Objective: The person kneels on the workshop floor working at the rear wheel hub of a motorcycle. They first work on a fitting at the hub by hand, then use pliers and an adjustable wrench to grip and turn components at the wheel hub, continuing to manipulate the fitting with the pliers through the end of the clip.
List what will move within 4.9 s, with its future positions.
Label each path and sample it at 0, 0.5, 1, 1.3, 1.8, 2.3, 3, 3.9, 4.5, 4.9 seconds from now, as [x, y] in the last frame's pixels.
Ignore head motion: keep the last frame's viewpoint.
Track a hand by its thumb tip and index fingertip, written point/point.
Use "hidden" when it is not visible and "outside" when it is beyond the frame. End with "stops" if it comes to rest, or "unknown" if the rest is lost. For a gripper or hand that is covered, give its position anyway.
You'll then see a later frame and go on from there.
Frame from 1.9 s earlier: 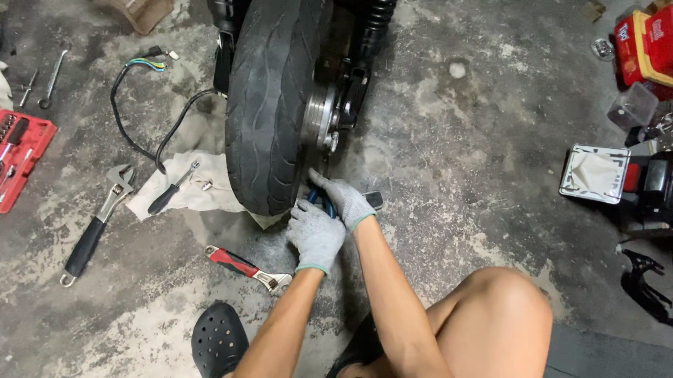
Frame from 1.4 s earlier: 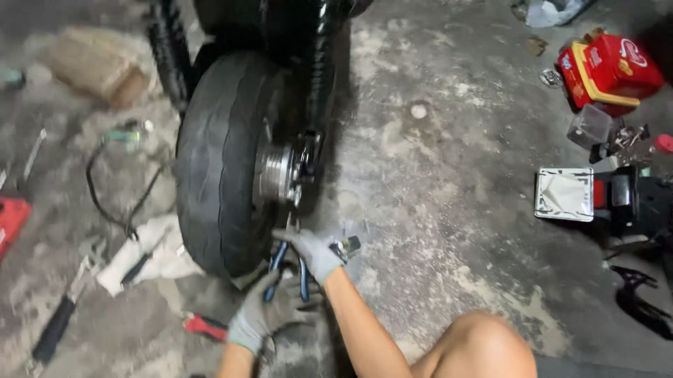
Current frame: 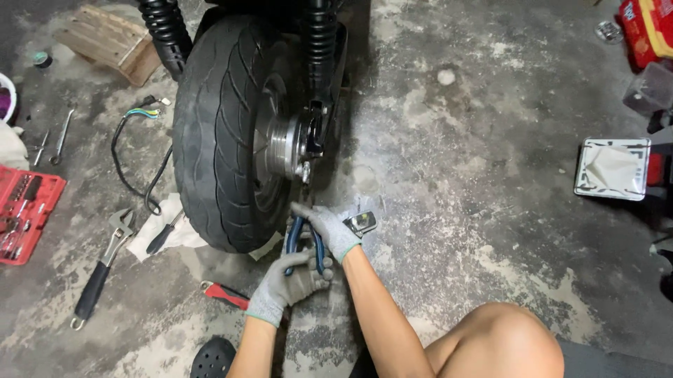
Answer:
motorcycle rear wheel: [238, 136] [238, 136] [258, 124] [245, 134] stops
left hand: [299, 253]/[320, 250] [302, 201]/[280, 204] [281, 63]/[247, 31] [284, 254]/[233, 238] [281, 250]/[317, 255] [265, 243]/[327, 238] [309, 243]/[314, 247] [313, 250]/[307, 233] [294, 246]/[323, 254] [324, 260]/[307, 257]
right hand: [293, 205]/[290, 219] [302, 210]/[299, 216] [301, 207]/[301, 215] [297, 211]/[299, 223] [295, 202]/[291, 208] [297, 201]/[292, 201] [302, 198]/[298, 204] [284, 203]/[289, 212] [293, 209]/[294, 207] [295, 216]/[296, 220]

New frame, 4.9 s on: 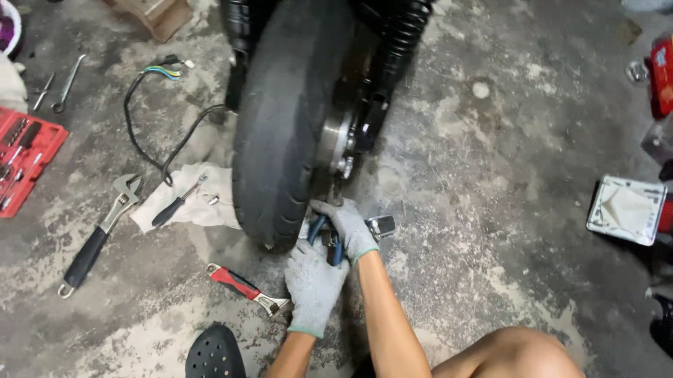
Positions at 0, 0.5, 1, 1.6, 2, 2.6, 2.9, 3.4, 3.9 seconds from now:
left hand: [341, 252]/[319, 246] [343, 265]/[343, 259] [321, 235]/[342, 244] [344, 241]/[310, 227] [336, 245]/[341, 244] [320, 241]/[336, 247] [339, 252]/[339, 245] [317, 237]/[336, 245] [343, 246]/[311, 241]
right hand: [315, 203]/[314, 207] [325, 202]/[321, 207] [323, 200]/[320, 205] [322, 197]/[317, 200] [324, 192]/[318, 195] [317, 202]/[313, 198] [320, 201]/[312, 195] [321, 198]/[319, 197] [309, 197]/[312, 206]

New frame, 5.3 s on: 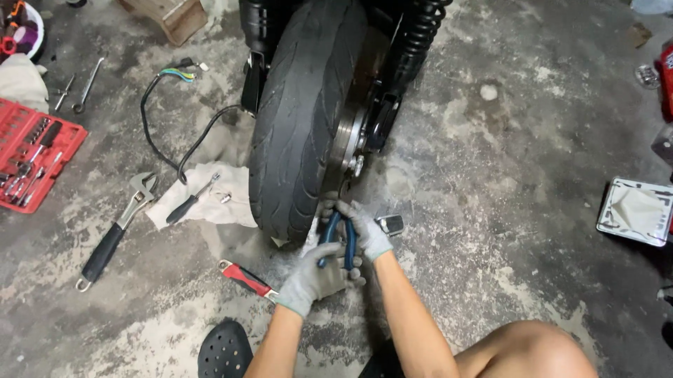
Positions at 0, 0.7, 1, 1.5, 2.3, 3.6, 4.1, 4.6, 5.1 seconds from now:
blue-handled pliers: [339, 228] [338, 229] [339, 224] [340, 228] [341, 228] [322, 221] [328, 222] [313, 223] [315, 215]
left hand: [339, 245]/[353, 249] [324, 236]/[346, 248] [348, 253]/[328, 240] [335, 239]/[353, 249] [330, 242]/[348, 247] [318, 255]/[326, 232] [324, 256]/[334, 236] [302, 252]/[309, 244] [328, 240]/[293, 222]
right hand: [339, 203]/[333, 199] [332, 204]/[327, 203] [333, 197]/[330, 208] [337, 204]/[335, 204] [330, 203]/[326, 202] [342, 170]/[335, 155] [343, 157]/[335, 153] [340, 158]/[334, 160] [340, 173]/[327, 182]

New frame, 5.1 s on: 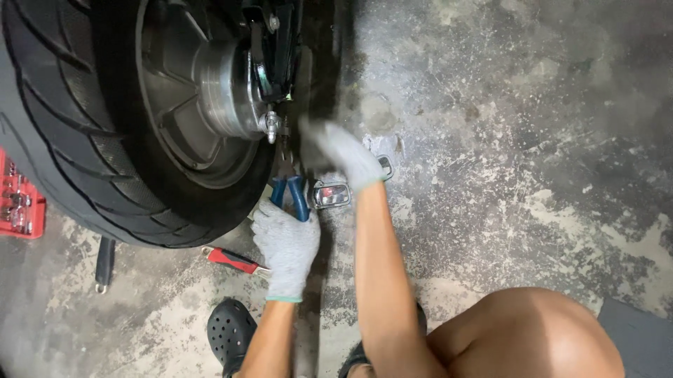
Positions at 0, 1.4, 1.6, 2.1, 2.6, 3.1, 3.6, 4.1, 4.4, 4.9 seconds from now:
blue-handled pliers: [288, 184] [287, 201] [288, 198] [290, 197] [294, 197] [288, 188] [297, 193] [298, 191] [296, 187] [298, 184]
left hand: [312, 208]/[264, 201] [281, 237]/[280, 233] [284, 239]/[299, 235] [313, 232]/[262, 221] [279, 218]/[307, 217] [315, 217]/[269, 212] [272, 218]/[313, 215] [319, 220]/[296, 211] [321, 214]/[266, 205] [322, 217]/[274, 206]
right hand: [298, 123]/[298, 135] [256, 171]/[259, 173] [266, 173]/[258, 172] [260, 167]/[271, 167] [263, 169]/[271, 168] [268, 161]/[265, 162] [269, 159]/[271, 163] [280, 149]/[291, 142] [298, 159]/[285, 144] [317, 148]/[305, 139]

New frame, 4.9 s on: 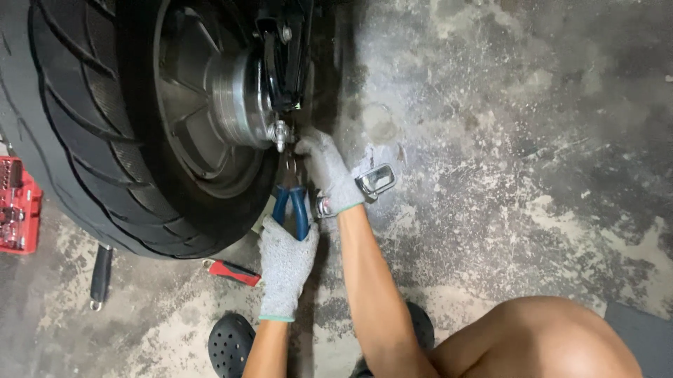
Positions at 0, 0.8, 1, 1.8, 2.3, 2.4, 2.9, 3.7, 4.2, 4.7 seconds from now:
blue-handled pliers: [291, 193] [292, 197] [288, 201] [289, 198] [294, 190] [297, 199] [305, 237] [290, 216] [285, 230] [283, 226]
left hand: [315, 226]/[267, 215] [316, 227]/[268, 213] [317, 230]/[272, 213] [317, 228]/[263, 212] [316, 222]/[260, 210] [305, 222]/[274, 213] [292, 279]/[301, 270] [279, 232]/[285, 232] [280, 241]/[283, 235] [282, 240]/[287, 230]
right hand: [311, 157]/[299, 148] [298, 124]/[289, 114] [295, 121]/[295, 116] [288, 117]/[297, 119] [287, 114]/[284, 125] [286, 115]/[280, 124] [301, 116]/[295, 119] [354, 273]/[363, 257] [387, 310]/[388, 286] [382, 311]/[383, 285]

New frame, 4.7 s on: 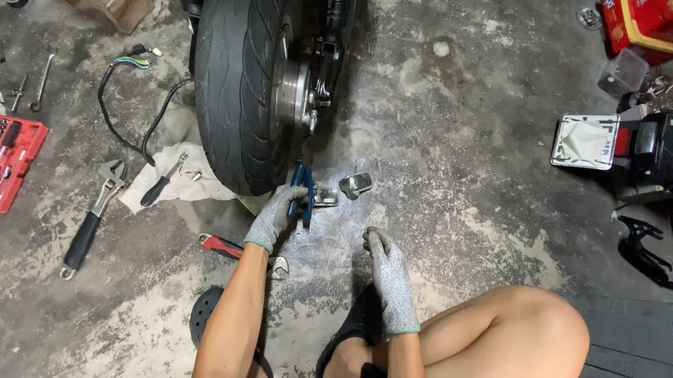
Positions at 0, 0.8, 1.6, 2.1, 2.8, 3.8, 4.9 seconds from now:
blue-handled pliers: [303, 182] [305, 170] [304, 165] [306, 173] [294, 173] [306, 169] [307, 176]
left hand: [302, 190]/[302, 189] [316, 190]/[309, 194] [318, 188]/[302, 176] [295, 189]/[321, 196] [311, 195]/[291, 187] [296, 188]/[319, 192] [298, 180]/[312, 180]
right hand: [373, 235]/[370, 230] [329, 187]/[335, 185] [288, 144]/[283, 147] [292, 150]/[287, 152] [289, 146]/[290, 160] [299, 154]/[291, 154] [296, 156]/[289, 157]

